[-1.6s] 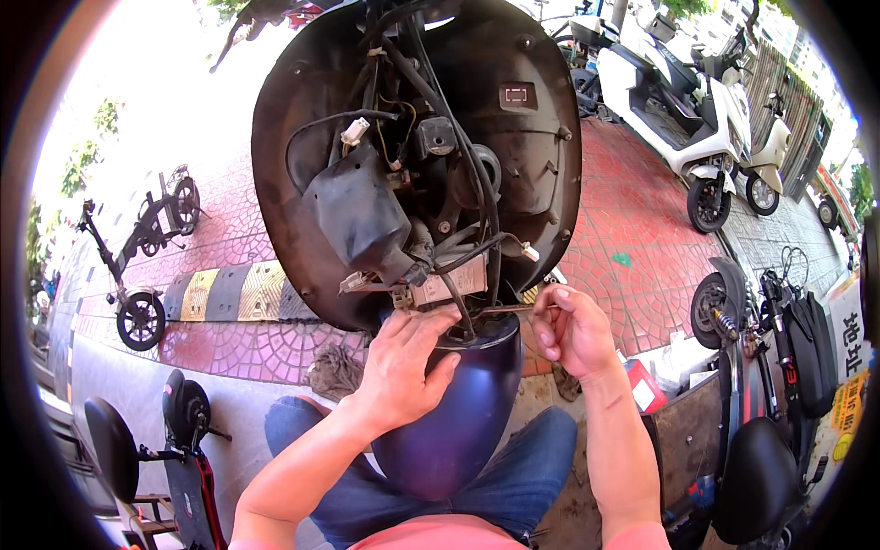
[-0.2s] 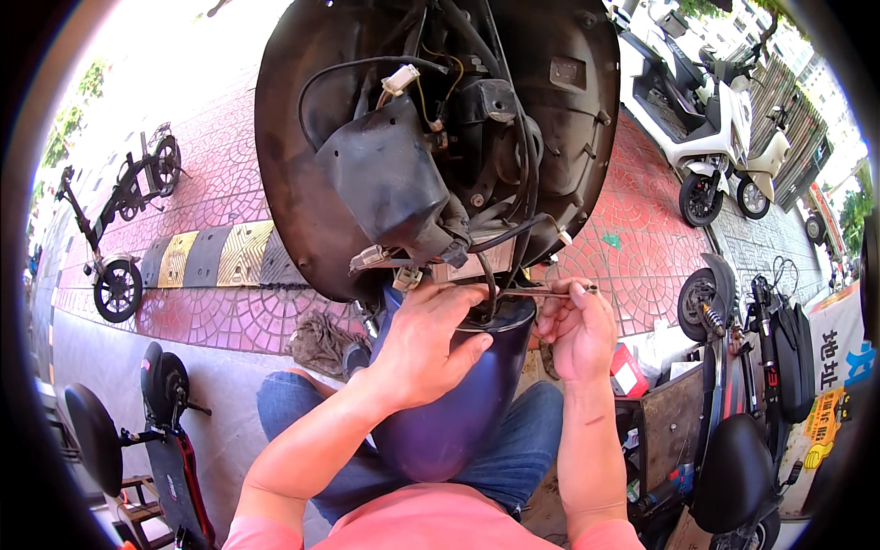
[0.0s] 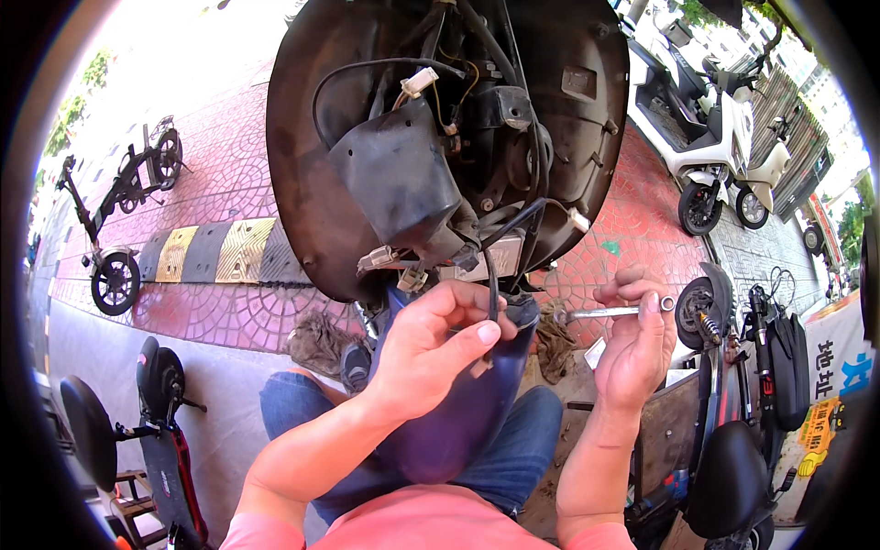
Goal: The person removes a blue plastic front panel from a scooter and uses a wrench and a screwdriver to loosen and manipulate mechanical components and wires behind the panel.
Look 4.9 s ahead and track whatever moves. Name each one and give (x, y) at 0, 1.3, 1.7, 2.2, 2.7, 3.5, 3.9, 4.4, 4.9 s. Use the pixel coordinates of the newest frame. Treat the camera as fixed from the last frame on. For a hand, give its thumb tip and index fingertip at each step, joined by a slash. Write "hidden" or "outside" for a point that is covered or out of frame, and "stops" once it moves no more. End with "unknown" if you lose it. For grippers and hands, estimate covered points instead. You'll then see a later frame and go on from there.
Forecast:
metal L-shaped socket wrench: (619, 311) (514, 300) (516, 301) (519, 301) (522, 297) (524, 298) (524, 296) (517, 297) (516, 297)
black cable with connector: (494, 296) (486, 305) (487, 307) (489, 306) (486, 305) (462, 305) (468, 307) stops
left hand: (492, 327)/(501, 305) (455, 328)/(454, 322) (456, 335)/(457, 316) (466, 353)/(463, 307) (462, 334)/(455, 308) (440, 330)/(441, 314) (464, 340)/(452, 316) (472, 339)/(449, 317) (472, 340)/(449, 325)
right hand: (656, 292)/(630, 282) (501, 303)/(509, 295) (501, 303)/(508, 295) (503, 304)/(508, 297) (502, 303)/(509, 294) stops

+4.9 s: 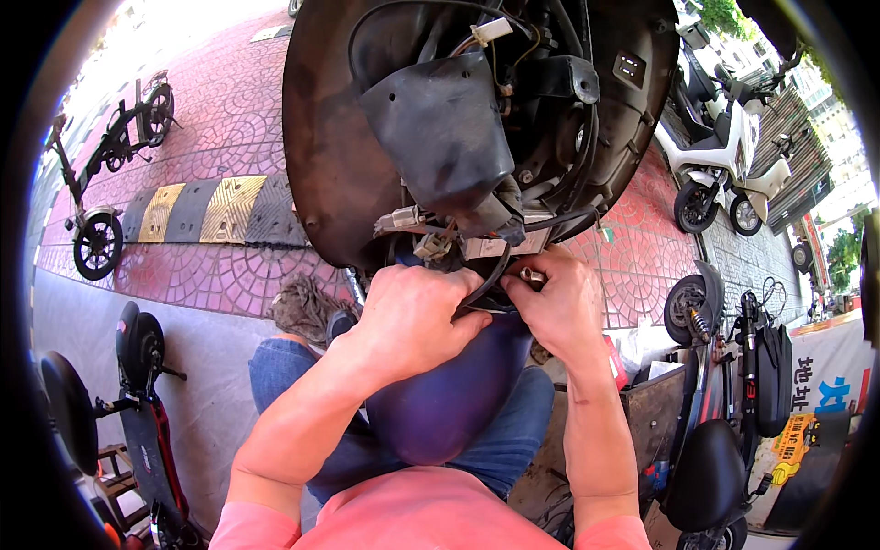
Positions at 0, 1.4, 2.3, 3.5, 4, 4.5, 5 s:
metal L-shaped socket wrench: (531, 276) (539, 274) (531, 268) (584, 289) (574, 267) (573, 263) (592, 272)
left hand: (485, 318)/(462, 300) (475, 314)/(474, 286) (475, 312)/(475, 283) (476, 316)/(474, 277) (478, 316)/(478, 282) stops
right hand: (510, 278)/(519, 271) (528, 275)/(523, 265) (521, 283)/(529, 272) (560, 284)/(556, 270) (538, 278)/(534, 263) (536, 274)/(531, 263) (580, 252)/(568, 250)

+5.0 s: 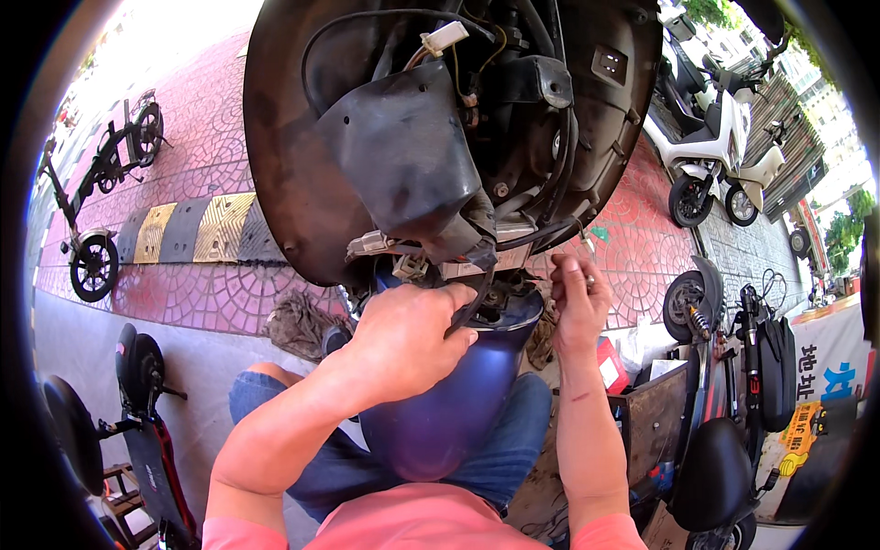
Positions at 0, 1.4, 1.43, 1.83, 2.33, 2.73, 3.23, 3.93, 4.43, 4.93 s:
metal L-shaped socket wrench: (583, 279) (551, 308) (551, 308) (552, 285) (551, 282) (602, 299) (548, 289) (499, 359) (534, 285) (515, 334)
black cable with connector: (478, 296) (461, 297) (460, 297) (465, 296) (472, 293) stops
left hand: (468, 333)/(464, 302) (462, 334)/(459, 297) (462, 334)/(458, 296) (462, 334)/(461, 296) (470, 339)/(459, 302) (473, 336)/(462, 302) (470, 337)/(459, 302) (474, 334)/(451, 316) (473, 337)/(459, 306) (473, 334)/(455, 307)
right hand: (569, 260)/(557, 258) (543, 268)/(525, 277) (541, 265)/(523, 276) (527, 271)/(522, 271) (530, 278)/(526, 285) (643, 271)/(616, 271) (577, 277)/(554, 285) (483, 348)/(488, 334) (565, 270)/(550, 279) (496, 360)/(502, 347)

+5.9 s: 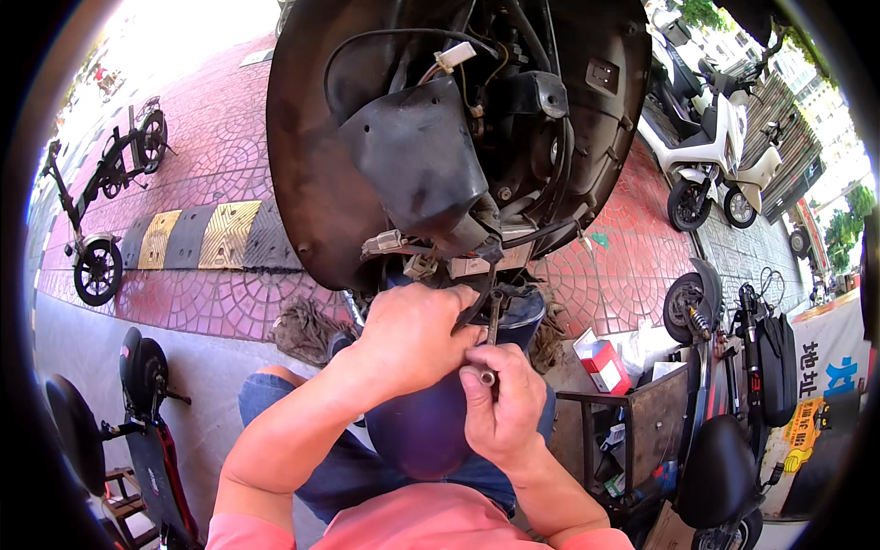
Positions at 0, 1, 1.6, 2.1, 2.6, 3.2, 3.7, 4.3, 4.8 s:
metal L-shaped socket wrench: (492, 334) (535, 284) (546, 293) (546, 275) (542, 320) (536, 275) (539, 307) (526, 278) (526, 281)
black cable with connector: (483, 297) (480, 297) (486, 295) (504, 295) (510, 292) (508, 297) (488, 287) stops
left hand: (480, 332)/(462, 309) (478, 334)/(466, 304) (483, 332)/(469, 305) (490, 332)/(486, 297) (486, 330)/(490, 297) (496, 333)/(482, 297) stops
right hand: (474, 365)/(478, 358) (579, 255)/(566, 272) (601, 277)/(586, 294) (575, 251)/(568, 263) (558, 340)/(543, 345) (567, 252)/(557, 256) (589, 309)/(565, 319) (570, 246)/(558, 259) (569, 253)/(559, 269)

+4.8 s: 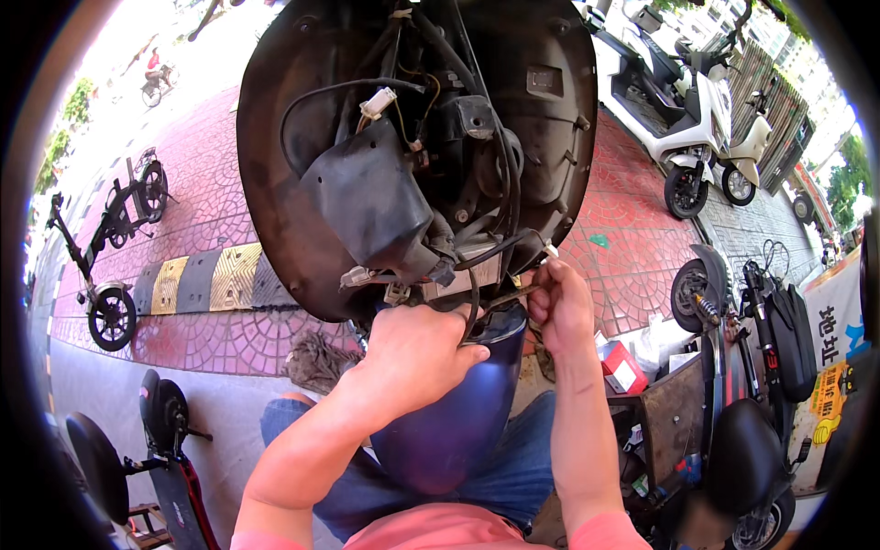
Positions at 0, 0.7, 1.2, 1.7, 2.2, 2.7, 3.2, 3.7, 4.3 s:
metal L-shaped socket wrench: (514, 294) (520, 290) (475, 363) (516, 289) (499, 344) (519, 332) (520, 294) (520, 327) (508, 339)
right hand: (554, 262)/(546, 279) (567, 258)/(550, 277) (443, 401)/(457, 401) (553, 252)/(544, 269) (489, 380)/(493, 380) (549, 338)/(538, 362) (563, 258)/(557, 287) (545, 324)/(534, 343) (511, 366)/(510, 373)

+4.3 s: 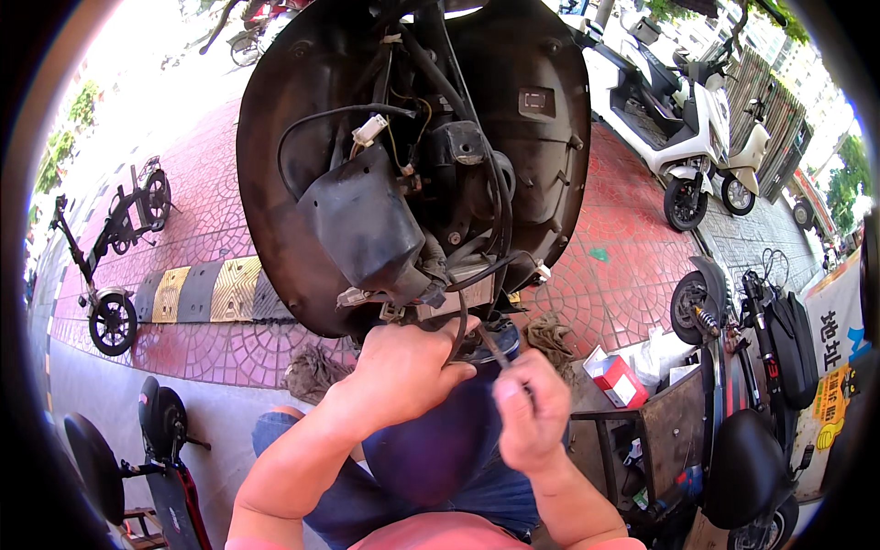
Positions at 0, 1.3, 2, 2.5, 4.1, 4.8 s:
metal L-shaped socket wrench: (499, 355) (466, 370) (536, 328) (524, 329) (501, 340) (581, 380)
black cable with connector: (462, 324) (459, 326) (455, 329) (463, 328) (435, 333) (443, 321)
left hand: (471, 367)/(466, 325) (460, 368)/(466, 333) (489, 371)/(473, 328) (496, 365)/(477, 332) (478, 365)/(461, 333) (447, 355)/(420, 321)
right hand: (501, 381)/(501, 388) (438, 397)/(453, 397) (507, 361)/(497, 309) (500, 367)/(492, 328) (487, 375)/(480, 315) (569, 376)/(568, 373)

